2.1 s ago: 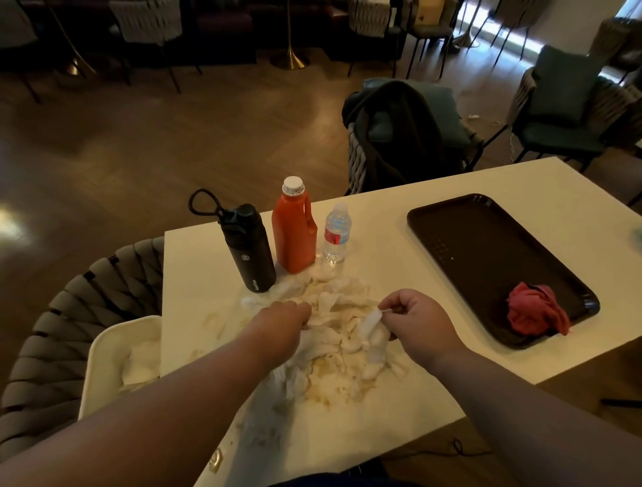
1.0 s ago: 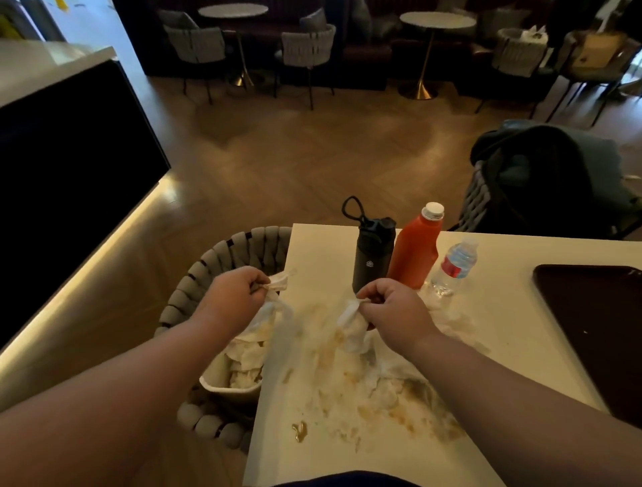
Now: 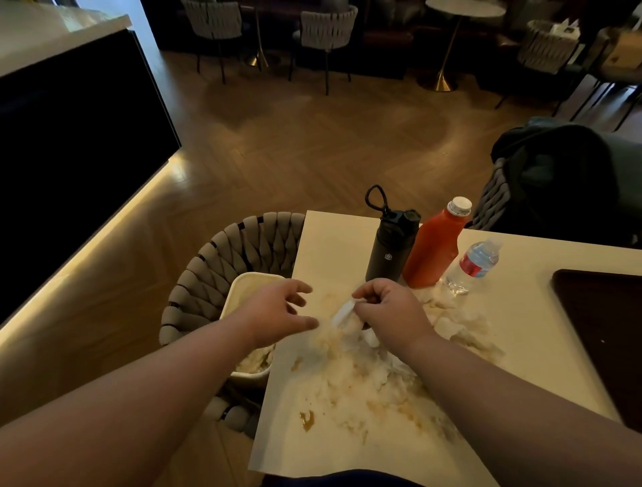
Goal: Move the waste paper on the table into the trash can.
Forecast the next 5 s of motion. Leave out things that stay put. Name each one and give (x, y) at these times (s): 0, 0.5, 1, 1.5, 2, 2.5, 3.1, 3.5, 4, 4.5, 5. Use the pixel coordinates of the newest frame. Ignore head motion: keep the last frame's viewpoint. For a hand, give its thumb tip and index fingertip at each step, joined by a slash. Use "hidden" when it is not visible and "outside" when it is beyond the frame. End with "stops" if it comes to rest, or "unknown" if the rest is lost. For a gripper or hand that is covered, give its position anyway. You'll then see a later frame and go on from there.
crumpled white napkin: (348, 319) (336, 316) (250, 309) (270, 316) stops
long crumpled white napkin: hidden hidden hidden (415, 357) (415, 357) (432, 372) (449, 372) (472, 361) (481, 345) (480, 349) (481, 356)
wide crumpled white napkin: hidden hidden hidden hidden (443, 333) (443, 333) (443, 333) (443, 333) (437, 330) (439, 321) (447, 316)
left hand: (318, 322)/(313, 288) (325, 309)/(331, 307) (227, 295)/(228, 295) (247, 329)/(238, 302) (381, 336)/(385, 311) (421, 367)/(427, 338) (430, 341)/(434, 345) (429, 312)/(434, 311) (413, 314)/(420, 310) (401, 314)/(408, 311) (393, 304)/(399, 302)
right hand: (359, 303)/(352, 298) (345, 307)/(349, 298) (393, 321)/(392, 312) (424, 326)/(423, 318) (475, 350)/(469, 338) (498, 373)/(496, 356) (528, 386)/(523, 371) (488, 351)/(484, 338) (458, 331)/(453, 310) (481, 325)/(467, 317) (485, 312)/(468, 302)

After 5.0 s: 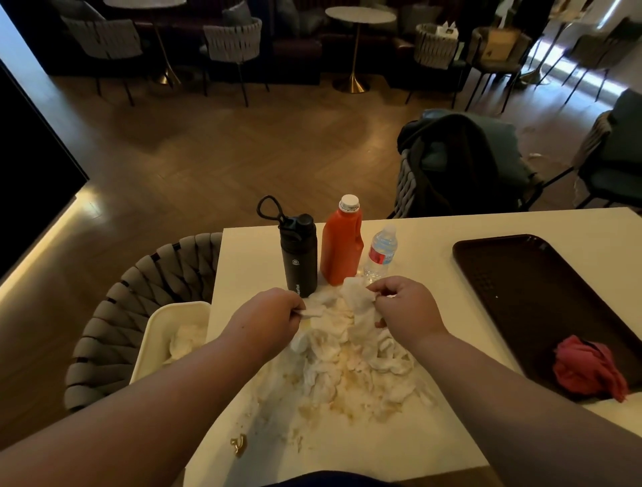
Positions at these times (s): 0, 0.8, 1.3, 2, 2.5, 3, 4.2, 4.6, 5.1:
long crumpled white napkin: (319, 349) (119, 352) (75, 383) (75, 383) (75, 383) (75, 383) hidden hidden hidden
wide crumpled white napkin: (360, 306) (286, 313) (274, 321) (262, 316) (176, 333) (158, 342) (191, 342) stops
soggy stained white tissue: hidden hidden hidden hidden hidden (324, 378) (324, 378) (324, 378) (335, 370)
left hand: (298, 308)/(306, 305) (173, 323)/(180, 320) (167, 355)/(147, 329) (266, 327)/(268, 291) (169, 322)/(173, 312) (142, 335)/(142, 322) (299, 343)/(305, 324) (327, 386)/(340, 362) (329, 373)/(344, 369)
right hand: (381, 296)/(366, 291) (300, 298)/(287, 294) (285, 305)/(273, 302) (268, 306)/(264, 301) (294, 307)/(291, 300) (300, 306)/(295, 300) (394, 332)/(389, 322) (417, 352)/(412, 340) (437, 363)/(431, 351)

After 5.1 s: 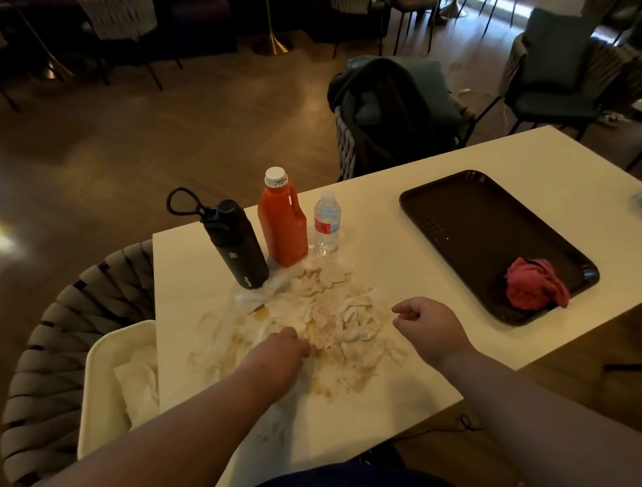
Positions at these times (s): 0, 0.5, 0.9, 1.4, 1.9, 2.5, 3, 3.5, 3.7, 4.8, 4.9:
soggy stained white tissue: (304, 353) (295, 320) (297, 323) (291, 322) (292, 324) (288, 324) (286, 331) (279, 328) (202, 341) (89, 452) (89, 452)
wadded white tissue: (358, 318) (358, 318) (358, 318) (351, 314) (352, 319) (333, 271) (299, 263) (293, 269) (284, 277) (185, 317) (181, 315)
left hand: (297, 359)/(312, 351) (302, 280)/(311, 262) (289, 283)/(293, 270) (279, 288)/(282, 276) (285, 288)/(286, 281) (270, 283)/(274, 277) (284, 292)/(279, 289) (262, 295)/(268, 285) (199, 305)/(199, 299) (135, 357)/(112, 316) (165, 346)/(138, 299)
right hand: (399, 320)/(392, 310) (390, 318)/(383, 309) (364, 326)/(358, 318) (351, 339)/(347, 335) (354, 312)/(352, 314) (338, 257)/(341, 258) (308, 246)/(311, 249) (294, 254)/(289, 241) (284, 260)/(279, 254) (182, 296)/(177, 289) (179, 296)/(174, 290)

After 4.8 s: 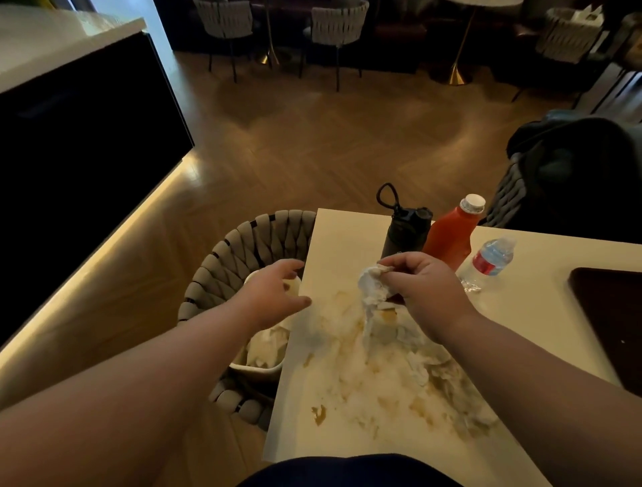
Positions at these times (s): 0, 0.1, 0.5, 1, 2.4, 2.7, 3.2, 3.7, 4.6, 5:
wadded white tissue: (373, 288) (372, 286) (368, 287) (288, 270) (268, 321) stops
small stained tissue scrap: hidden hidden hidden hidden (494, 409) (494, 409) (484, 406) (465, 351) (421, 341) (422, 351)
left hand: (310, 298)/(302, 260) (341, 303)/(330, 256) (373, 298)/(372, 282) (279, 268)/(283, 273) (402, 351)/(406, 335) (433, 363)/(436, 347) (432, 374)/(434, 356) (453, 367)/(450, 332) (410, 338)/(414, 341) (416, 351)/(419, 341)
right hand: (380, 271)/(377, 264) (378, 270)/(374, 264) (377, 275)/(373, 266) (396, 283)/(392, 273) (522, 379)/(512, 367) (512, 402)/(501, 388) (502, 408)/(492, 410) (489, 356)/(489, 353) (515, 382)/(509, 368) (486, 372)/(484, 355)

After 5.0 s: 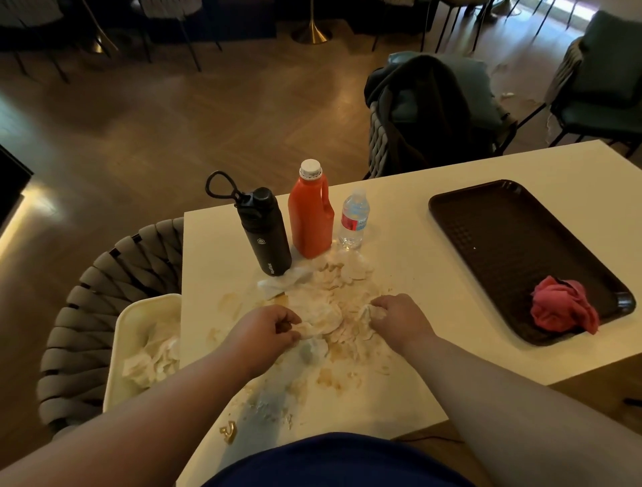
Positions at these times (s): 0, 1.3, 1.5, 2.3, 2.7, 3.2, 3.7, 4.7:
small stained tissue scrap: (302, 330) (283, 312) (254, 313) (144, 369) hidden hidden hidden hidden
small white tissue wad: (371, 314) (319, 294) (289, 301) (194, 324) (192, 324) (160, 327) (154, 356) hidden
left hand: (298, 332)/(300, 320) (276, 310)/(282, 304) (243, 320)/(248, 311) (125, 351)/(116, 325) (179, 340)/(169, 310) (162, 331)/(161, 324) (138, 352)/(107, 328) (318, 349)/(331, 301)
right hand: (372, 320)/(370, 304) (330, 295)/(315, 285) (300, 296)/(287, 294) (193, 320)/(192, 314) (186, 324)/(196, 318) (210, 319)/(215, 311) (299, 311)/(301, 309) (400, 340)/(399, 330)

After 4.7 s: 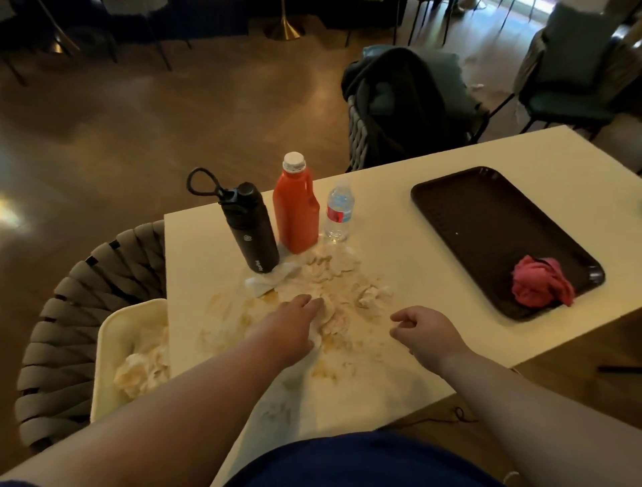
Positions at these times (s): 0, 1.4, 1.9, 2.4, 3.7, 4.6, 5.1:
damp stained tissue piece: (321, 311) (270, 312) (250, 319) (242, 313) (92, 359) (74, 379) (62, 393)
pinkish stained tissue scrap: (339, 323) (336, 317) (329, 319) (312, 290) (274, 296) (230, 298) (199, 312)
left hand: (313, 342)/(322, 294) (264, 312)/(273, 308) (245, 318)/(255, 312) (245, 306)/(254, 299) (106, 348)/(108, 342) (196, 327)/(188, 299) (205, 315)/(202, 303)
right hand: (393, 327)/(391, 317) (343, 320)/(340, 303) (343, 318)/(336, 319) (312, 302)/(318, 303) (279, 307)/(288, 307) (237, 309)/(244, 310) (220, 311)/(223, 301)

